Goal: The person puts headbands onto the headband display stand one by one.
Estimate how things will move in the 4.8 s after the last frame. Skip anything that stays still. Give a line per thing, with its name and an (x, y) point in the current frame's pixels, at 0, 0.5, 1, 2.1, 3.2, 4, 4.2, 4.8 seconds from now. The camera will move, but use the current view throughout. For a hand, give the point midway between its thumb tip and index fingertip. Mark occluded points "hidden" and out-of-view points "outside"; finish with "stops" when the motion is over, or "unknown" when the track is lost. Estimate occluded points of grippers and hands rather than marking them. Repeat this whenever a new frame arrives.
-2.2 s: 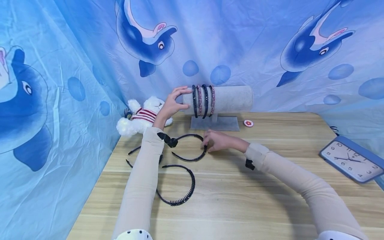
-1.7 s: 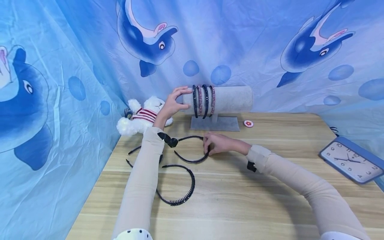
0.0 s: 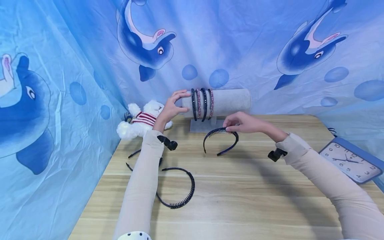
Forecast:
black toothed headband: (221, 140) (246, 134) (262, 126) (259, 105) (250, 102) (245, 102) (244, 102) (238, 103)
right hand: (223, 131) (246, 121) (265, 112) (260, 93) (249, 91) (247, 96) (244, 97) (237, 99)

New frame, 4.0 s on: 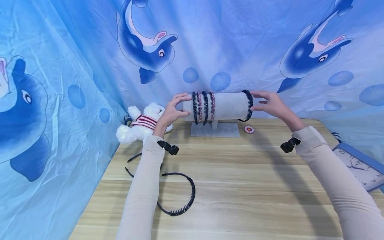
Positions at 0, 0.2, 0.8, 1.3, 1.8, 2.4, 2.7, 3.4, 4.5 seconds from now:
black toothed headband: (248, 105) (246, 105) (240, 106) (233, 106) (229, 106) (226, 106) (223, 107) (220, 106) (219, 107)
right hand: (249, 100) (247, 101) (239, 102) (232, 102) (229, 102) (224, 100) (222, 98) (219, 98) (217, 99)

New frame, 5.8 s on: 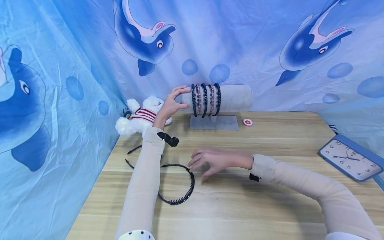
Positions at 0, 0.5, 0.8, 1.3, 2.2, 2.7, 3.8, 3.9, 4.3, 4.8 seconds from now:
black toothed headband: (176, 184) (179, 182) (185, 174) (197, 170) (200, 159) (204, 154) (219, 137) (220, 136) (227, 133) (244, 125)
right hand: (192, 178) (194, 181) (199, 178) (209, 173) (210, 165) (210, 163) (223, 132) (225, 129) (231, 124) (251, 114)

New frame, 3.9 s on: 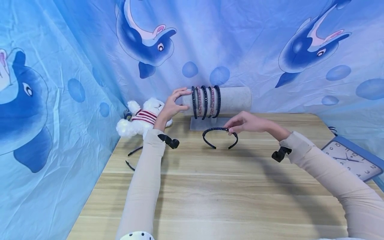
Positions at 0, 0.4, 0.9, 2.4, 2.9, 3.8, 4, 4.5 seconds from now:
black toothed headband: (220, 137) (227, 135) (244, 126) (266, 102) (260, 100) (252, 100) stops
right hand: (225, 131) (231, 125) (250, 115) (271, 91) (263, 90) (252, 91) (251, 92) (249, 93)

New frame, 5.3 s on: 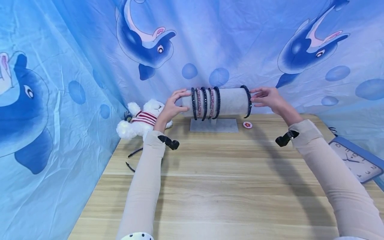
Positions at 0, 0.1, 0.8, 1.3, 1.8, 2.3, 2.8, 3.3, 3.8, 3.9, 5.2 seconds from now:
black toothed headband: (248, 101) (248, 101) (247, 101) (245, 101) (237, 102) (233, 102) (230, 102) (226, 102) (225, 102) stops
right hand: (249, 95) (249, 95) (246, 92) (243, 92) (236, 94) (232, 94) (229, 95) (226, 95) (224, 95) stops

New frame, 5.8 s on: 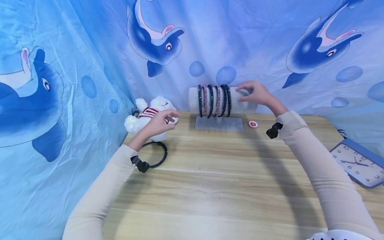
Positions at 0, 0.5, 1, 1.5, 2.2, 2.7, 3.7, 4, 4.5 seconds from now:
black toothed headband: (151, 155) (151, 155) (153, 154) (154, 154) (160, 164) (160, 168) (183, 168) (186, 161) (188, 149)
left hand: (173, 121) (169, 134) (165, 149) (161, 156) (170, 159) (167, 158) (174, 154) (176, 149) (177, 139)
right hand: (235, 94) (242, 94) stops

